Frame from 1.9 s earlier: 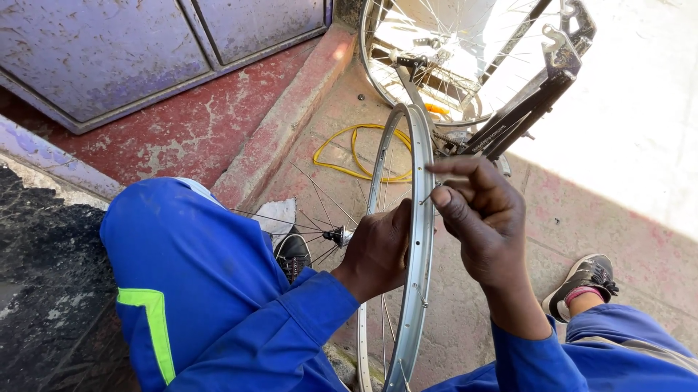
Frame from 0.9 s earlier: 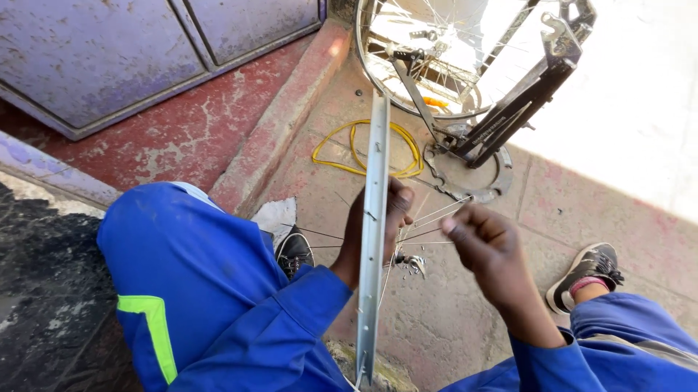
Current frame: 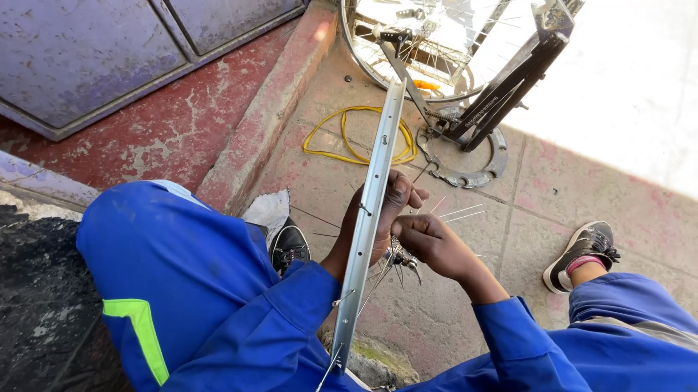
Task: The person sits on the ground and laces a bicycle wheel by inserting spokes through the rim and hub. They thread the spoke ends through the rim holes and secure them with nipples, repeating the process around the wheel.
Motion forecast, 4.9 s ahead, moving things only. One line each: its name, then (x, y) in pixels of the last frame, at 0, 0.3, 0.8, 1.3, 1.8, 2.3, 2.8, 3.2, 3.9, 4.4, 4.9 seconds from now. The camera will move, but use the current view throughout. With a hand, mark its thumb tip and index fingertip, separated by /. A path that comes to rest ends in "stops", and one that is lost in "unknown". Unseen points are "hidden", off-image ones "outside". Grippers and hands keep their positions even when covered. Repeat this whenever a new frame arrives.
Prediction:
silver bicycle wheel rim: (368, 223) (388, 225) (381, 225) (373, 227) (399, 231) (428, 228) (439, 224) (446, 219) (473, 213) (381, 213) (363, 212)
silver wheel hub with spokes: (390, 255) (397, 254) (398, 256) (400, 253) (407, 257) (403, 246) (414, 251) (416, 241) (432, 228) (416, 245) (396, 244)
left hand: (405, 180)/(406, 188) (440, 221)/(425, 167) (410, 243)/(399, 218) (408, 238)/(403, 222) (408, 216)/(408, 205) (403, 176)/(407, 206) (409, 187)/(407, 193) (368, 358)/(438, 336) (407, 282)/(392, 273) (404, 229)/(430, 194) (408, 176)/(422, 178)
right hand: (392, 227)/(408, 248) (396, 241)/(387, 248) (395, 233)/(403, 256) (393, 237)/(401, 252) (404, 230)/(413, 251) (423, 220)/(425, 248) (421, 226)/(424, 238) (425, 212)/(430, 231) (447, 180)/(448, 206) (405, 223)/(413, 231) (446, 227)/(448, 224)

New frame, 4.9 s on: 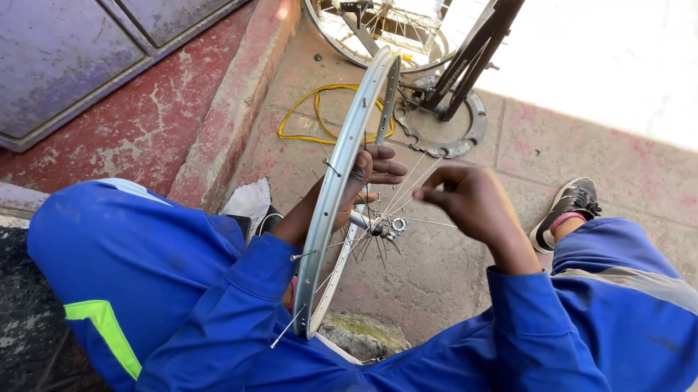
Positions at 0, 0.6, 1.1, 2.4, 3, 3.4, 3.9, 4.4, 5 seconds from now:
silver bicycle wheel rim: (332, 194) (325, 187) (312, 182) (303, 195) (278, 203) (254, 208) (266, 209) (271, 209) (279, 206)
silver wheel hub with spokes: (369, 223) (370, 219) (383, 219) (408, 235) (384, 224) (384, 222) (386, 220) (383, 226) (388, 240)
left hand: (370, 151)/(390, 153) (354, 142)/(388, 145) (342, 131)/(383, 135) (405, 208)/(409, 211) (379, 166)/(387, 194) (366, 152)/(376, 186) (370, 154)/(380, 187) (378, 159)/(387, 192) (389, 171)/(393, 206)
right hand: (419, 200)/(421, 197) (389, 213)/(397, 226) (413, 170)/(408, 202) (422, 172)/(413, 158) (424, 218)/(431, 237) (407, 200)/(411, 190) (419, 179)/(426, 194) (444, 177)/(433, 183) (413, 190)/(429, 215)

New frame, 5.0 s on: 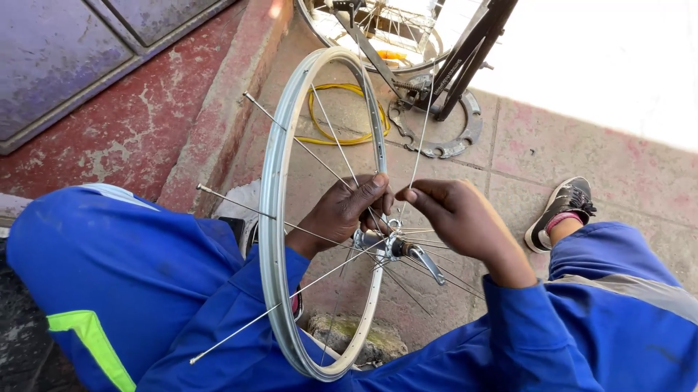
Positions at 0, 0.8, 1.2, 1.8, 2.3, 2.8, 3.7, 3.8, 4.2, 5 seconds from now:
silver bicycle wheel rim: (272, 212) (259, 197) (259, 205) (216, 204) (207, 207) (214, 203) (229, 202) stops
silver wheel hub with spokes: (384, 245) (373, 230) (370, 245) (377, 266) (369, 272) (365, 275) (372, 262) stops
left hand: (383, 175)/(389, 210) (395, 186)/(388, 201) (385, 201)/(381, 223) (384, 211)/(382, 237) (383, 211)/(386, 235) (386, 214)/(385, 238) (383, 201)/(373, 229) (387, 206)/(377, 234) (386, 207)/(383, 237) (386, 197)/(382, 225)
right hand: (409, 194)/(425, 219) (401, 233)/(396, 237) (422, 251)/(401, 249) (420, 259)/(407, 266) (395, 271)/(387, 268) (400, 275)/(379, 266) (428, 215)/(430, 185) (426, 213)/(422, 185) (420, 274)/(413, 274) (390, 261)/(392, 266)

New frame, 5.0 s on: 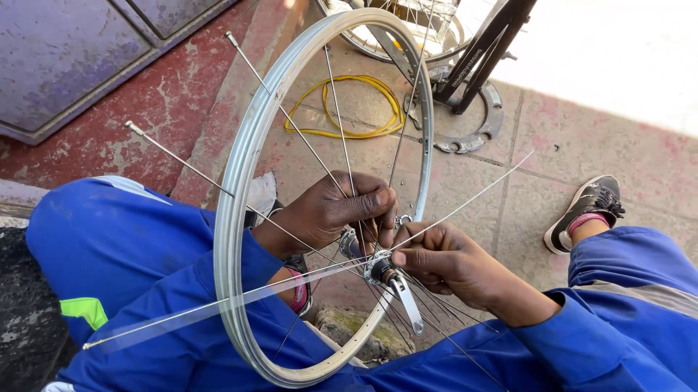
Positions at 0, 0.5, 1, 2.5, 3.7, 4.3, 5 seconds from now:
silver bicycle wheel rim: (232, 198) (231, 198) (230, 202) (219, 190) (219, 193) (228, 192) (214, 180)
silver wheel hub with spokes: (372, 260) (374, 261) (371, 263) (362, 247) (364, 260) (365, 264) (362, 241)
left hand: (391, 193)/(388, 222) (390, 195)/(389, 225) (388, 194)/(387, 224) (372, 172)/(372, 207) (382, 185)/(378, 218) (388, 196)/(384, 230) (384, 172)/(385, 202)
right hand: (397, 259)/(399, 264) (392, 265)/(385, 276) (393, 262)/(384, 273) (399, 280)/(391, 273) (395, 268)/(391, 265) (391, 272)/(394, 277) (399, 243)/(392, 247)

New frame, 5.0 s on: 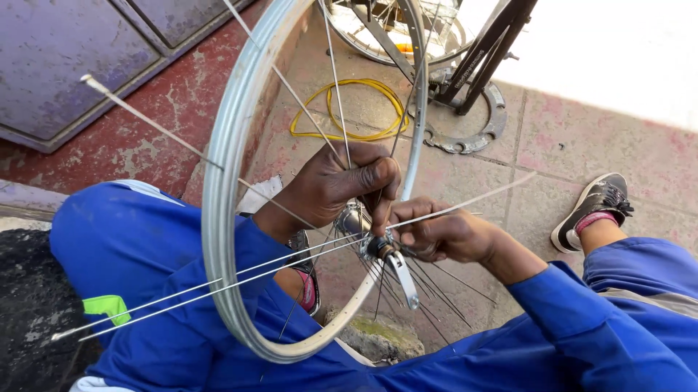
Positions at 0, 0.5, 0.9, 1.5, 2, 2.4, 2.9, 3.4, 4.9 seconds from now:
silver bicycle wheel rim: (221, 174) (311, 178) (318, 187) (259, 200) (262, 211) (262, 200) (261, 211) (277, 198) (305, 206)
silver wheel hub with spokes: (366, 235) (378, 225) (386, 221) (394, 218) (396, 221) (396, 217) (394, 206) (399, 223) (392, 232)
left hand: (389, 166)/(389, 196) (397, 177)/(396, 196) (397, 197)/(392, 208) (397, 198)/(389, 204) (397, 207)/(392, 208) (390, 209)/(393, 197) (385, 200)/(387, 190) (392, 216)/(401, 206) (389, 226)/(391, 229)
right hand: (403, 237)/(397, 241) (397, 226)/(402, 227) (397, 218)/(409, 218) (419, 212)/(428, 208) (432, 215)/(425, 216) (423, 205)/(433, 200) (437, 211)/(437, 213) (437, 205)/(430, 196) (430, 217)/(440, 223)

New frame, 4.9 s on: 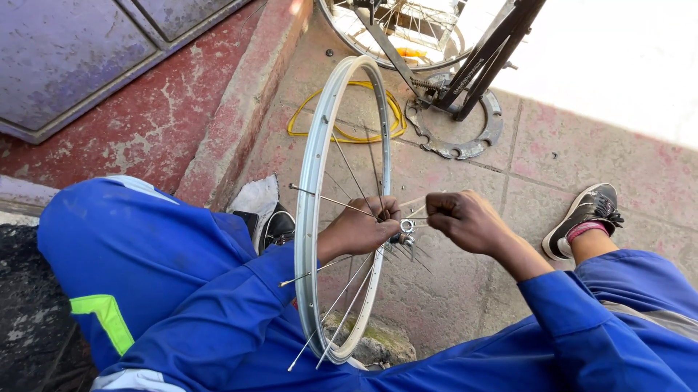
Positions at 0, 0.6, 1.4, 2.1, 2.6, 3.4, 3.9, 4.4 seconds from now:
silver bicycle wheel rim: (309, 207) (321, 208) (335, 206) (298, 205) (289, 204) (289, 204) (293, 207) (295, 208)
left hand: (392, 230)/(393, 233) (389, 226)/(389, 233) (386, 220)/(387, 224) (394, 235)/(402, 234) (403, 223)/(400, 212) (400, 212)/(398, 203) (394, 213)/(401, 215) (388, 216)/(402, 209)
right hand: (433, 222)/(442, 228) (495, 207)/(507, 219) (521, 193)/(520, 207) (416, 209)/(429, 223) (406, 201)/(411, 209) (408, 211)/(407, 212) (399, 216)/(404, 198) (399, 213)/(405, 212)

